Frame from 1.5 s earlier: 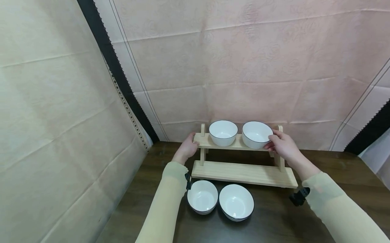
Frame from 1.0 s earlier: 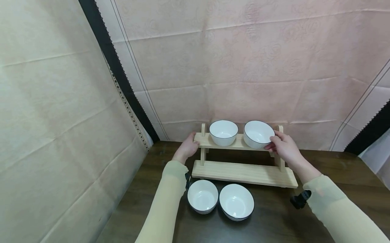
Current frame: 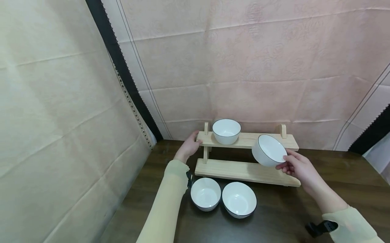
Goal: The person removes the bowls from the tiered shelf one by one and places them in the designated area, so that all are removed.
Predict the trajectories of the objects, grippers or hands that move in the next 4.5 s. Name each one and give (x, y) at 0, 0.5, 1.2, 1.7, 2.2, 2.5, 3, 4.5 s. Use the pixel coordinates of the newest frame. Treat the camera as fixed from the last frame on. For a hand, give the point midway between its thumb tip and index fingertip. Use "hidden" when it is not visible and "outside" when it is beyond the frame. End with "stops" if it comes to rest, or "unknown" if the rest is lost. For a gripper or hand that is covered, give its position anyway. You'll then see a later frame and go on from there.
white bowl with dark rim: (269, 151) (279, 176) (282, 194) (280, 206) (278, 208) (278, 208) (277, 206) (275, 207)
right hand: (281, 152) (291, 174) (291, 187) (287, 195) (285, 197) (284, 197) (283, 194) (287, 193)

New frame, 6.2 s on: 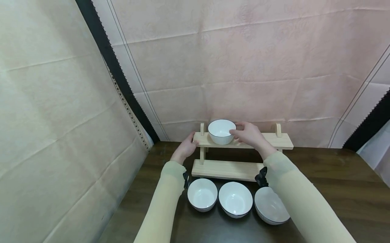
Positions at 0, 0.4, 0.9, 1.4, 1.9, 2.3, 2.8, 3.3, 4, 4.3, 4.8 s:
white bowl with dark rim: (222, 132) (222, 131) (222, 132) (222, 131) (222, 132) (223, 131) (229, 131) (247, 137) (288, 170) (305, 188) (320, 206)
right hand: (231, 128) (231, 128) (231, 128) (231, 128) (232, 128) (234, 128) (241, 130) (258, 138) (298, 167) (312, 181) (325, 194)

